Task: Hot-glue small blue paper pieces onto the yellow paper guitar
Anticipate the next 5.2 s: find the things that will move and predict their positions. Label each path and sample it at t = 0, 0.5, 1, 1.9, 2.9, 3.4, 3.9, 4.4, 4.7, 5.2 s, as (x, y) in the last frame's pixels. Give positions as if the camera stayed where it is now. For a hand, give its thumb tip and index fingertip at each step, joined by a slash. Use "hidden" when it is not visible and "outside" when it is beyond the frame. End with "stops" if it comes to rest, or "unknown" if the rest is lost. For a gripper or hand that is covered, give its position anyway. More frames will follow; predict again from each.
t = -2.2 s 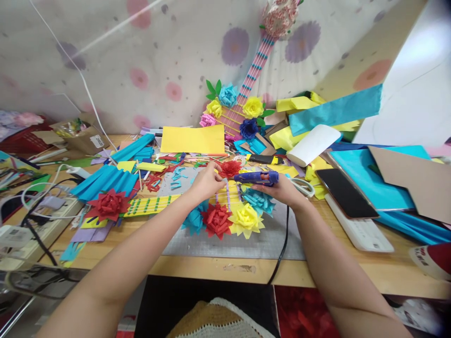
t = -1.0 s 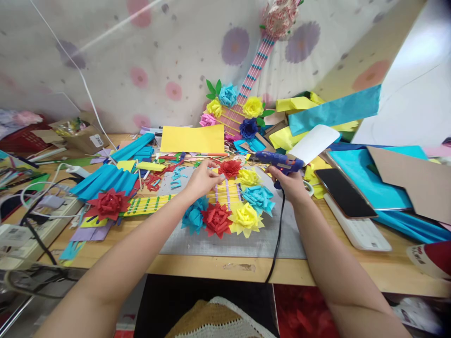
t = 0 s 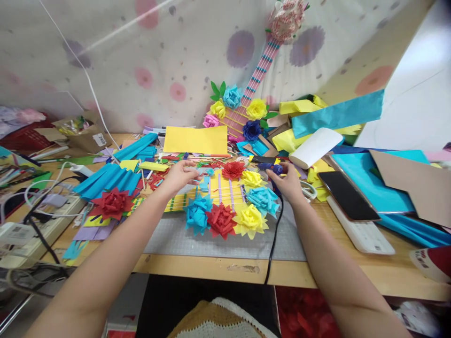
small blue paper piece: (201, 171) (206, 172) (207, 172) (209, 172) (215, 177) stops
left hand: (200, 174)/(196, 167) (210, 179)/(205, 171) (209, 177)/(208, 176) (199, 180)/(199, 172) (207, 185)/(203, 175) (208, 183)/(204, 172) (210, 183)/(206, 172) stops
right hand: (267, 170)/(277, 165) (224, 177)/(227, 175) (209, 177)/(209, 177) (219, 172)/(224, 174) (219, 182)/(220, 184) (219, 181)/(218, 182) (220, 179)/(219, 181) (220, 180)/(219, 181) (220, 180)/(219, 180) (220, 181)/(218, 176)

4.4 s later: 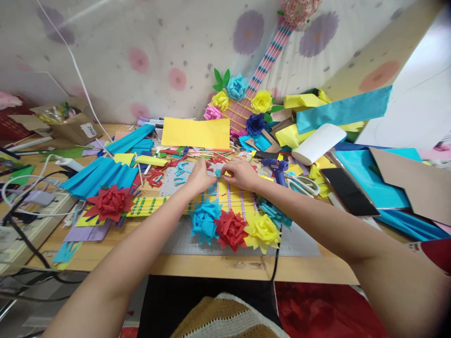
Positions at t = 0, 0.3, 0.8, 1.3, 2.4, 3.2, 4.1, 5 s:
blue hot glue gun: (277, 167) (277, 167) (277, 167) (277, 167) (277, 167) hidden (277, 167) (254, 168)
small blue paper piece: hidden hidden hidden hidden hidden (208, 181) (209, 175) (220, 174)
left hand: (214, 179)/(211, 167) (215, 178)/(212, 166) (215, 176)/(211, 166) (214, 177)/(212, 166) (203, 182)/(203, 182) (208, 186)/(206, 186) (212, 181)/(208, 177) (221, 178)/(217, 174)
right hand: (223, 175)/(222, 177) (224, 176)/(222, 176) (224, 178)/(222, 172) (223, 177)/(220, 168) (245, 170)/(248, 172) (255, 170)/(258, 172) (266, 174)/(274, 176) (250, 179)/(249, 176)

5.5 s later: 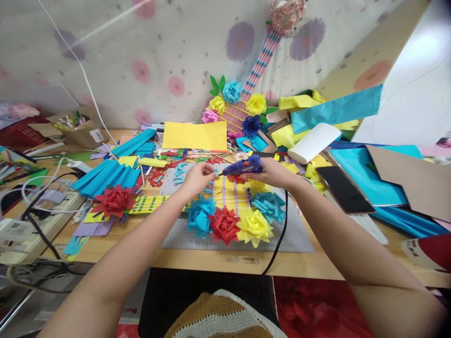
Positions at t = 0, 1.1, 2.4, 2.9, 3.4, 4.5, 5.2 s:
blue hot glue gun: (245, 166) (244, 164) (271, 166) stops
left hand: (216, 176)/(213, 173) (216, 176)/(213, 173) (210, 182)/(210, 163) (217, 178)/(221, 157) (219, 179)/(219, 158) (215, 170)/(215, 165) (214, 173)/(217, 174)
right hand: (242, 176)/(242, 175) (240, 173)/(238, 169) (269, 164)/(276, 161) (221, 177)/(219, 164) (222, 178)/(221, 171) (230, 164)/(229, 163) (224, 166)/(223, 164)

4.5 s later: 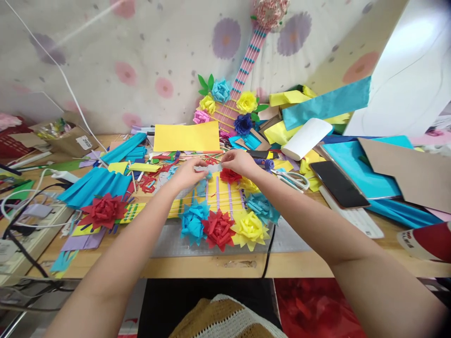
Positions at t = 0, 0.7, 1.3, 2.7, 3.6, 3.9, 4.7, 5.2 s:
small blue paper piece: (209, 175) (212, 170) (210, 172) (209, 175) (203, 183) stops
left hand: (207, 172)/(207, 167) (207, 176)/(210, 176) (207, 176)/(209, 176) (206, 176)/(208, 176) (191, 184)/(187, 178) (192, 182)/(192, 182) (199, 186)/(196, 187) (202, 180)/(196, 180)
right hand: (223, 165)/(221, 164) (217, 167)/(215, 166) (214, 171)/(214, 170) (213, 175)/(208, 169) (249, 163)/(247, 166) (255, 165)/(255, 167) (288, 152)/(290, 159) (260, 168)/(266, 168)

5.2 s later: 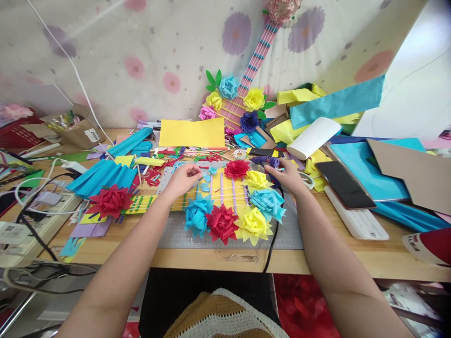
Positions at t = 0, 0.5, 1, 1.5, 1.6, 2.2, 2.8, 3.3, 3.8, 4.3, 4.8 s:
blue hot glue gun: (270, 164) (290, 149) (263, 171) (260, 172) (260, 172) (261, 172) (262, 171) (287, 152) (272, 163) stops
small blue paper piece: (202, 171) (213, 171) (223, 172) (224, 174) (224, 174) (225, 173) (225, 173) (215, 166) (212, 169) (215, 170) (216, 170)
left hand: (207, 175)/(200, 175) (214, 177)/(212, 177) (222, 175)/(221, 177) (225, 176)/(222, 177) (225, 175)/(222, 177) (225, 176)/(224, 178) (225, 176)/(223, 177) (217, 170)/(213, 167) (213, 172)/(209, 169) (214, 176)/(213, 175) (214, 175)/(215, 174)
right hand: (265, 166)/(271, 166) (280, 156)/(281, 160) (256, 179)/(253, 173) (254, 181)/(252, 175) (253, 181)/(252, 176) (254, 180)/(250, 173) (255, 181)/(252, 173) (274, 159)/(276, 164) (270, 161)/(281, 154) (225, 173)/(224, 167) (221, 172)/(220, 174)

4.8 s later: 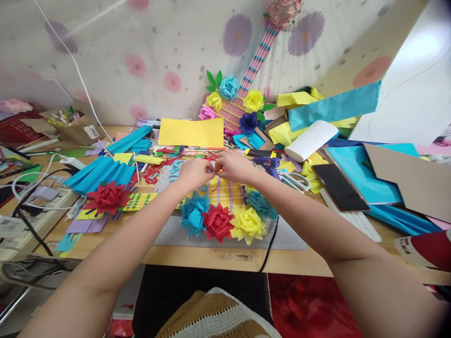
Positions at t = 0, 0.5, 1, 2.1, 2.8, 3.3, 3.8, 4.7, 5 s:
small blue paper piece: (214, 170) (203, 167) (203, 171) hidden hidden (205, 176) (205, 176) hidden hidden
left hand: (212, 174)/(212, 174) (199, 168)/(198, 167) (203, 175)/(199, 168) (211, 174)/(210, 166) (209, 174)/(209, 167) (200, 167)/(197, 162) (199, 177)/(202, 174) (202, 184)/(199, 184) (202, 181)/(199, 178)
right hand: (218, 172)/(217, 174) (218, 172)/(219, 174) (217, 172)/(218, 173) (218, 171)/(215, 169) (220, 174)/(215, 176) (226, 165)/(220, 166) (259, 162)/(269, 169) (292, 157)/(288, 161) (280, 161)/(279, 163)

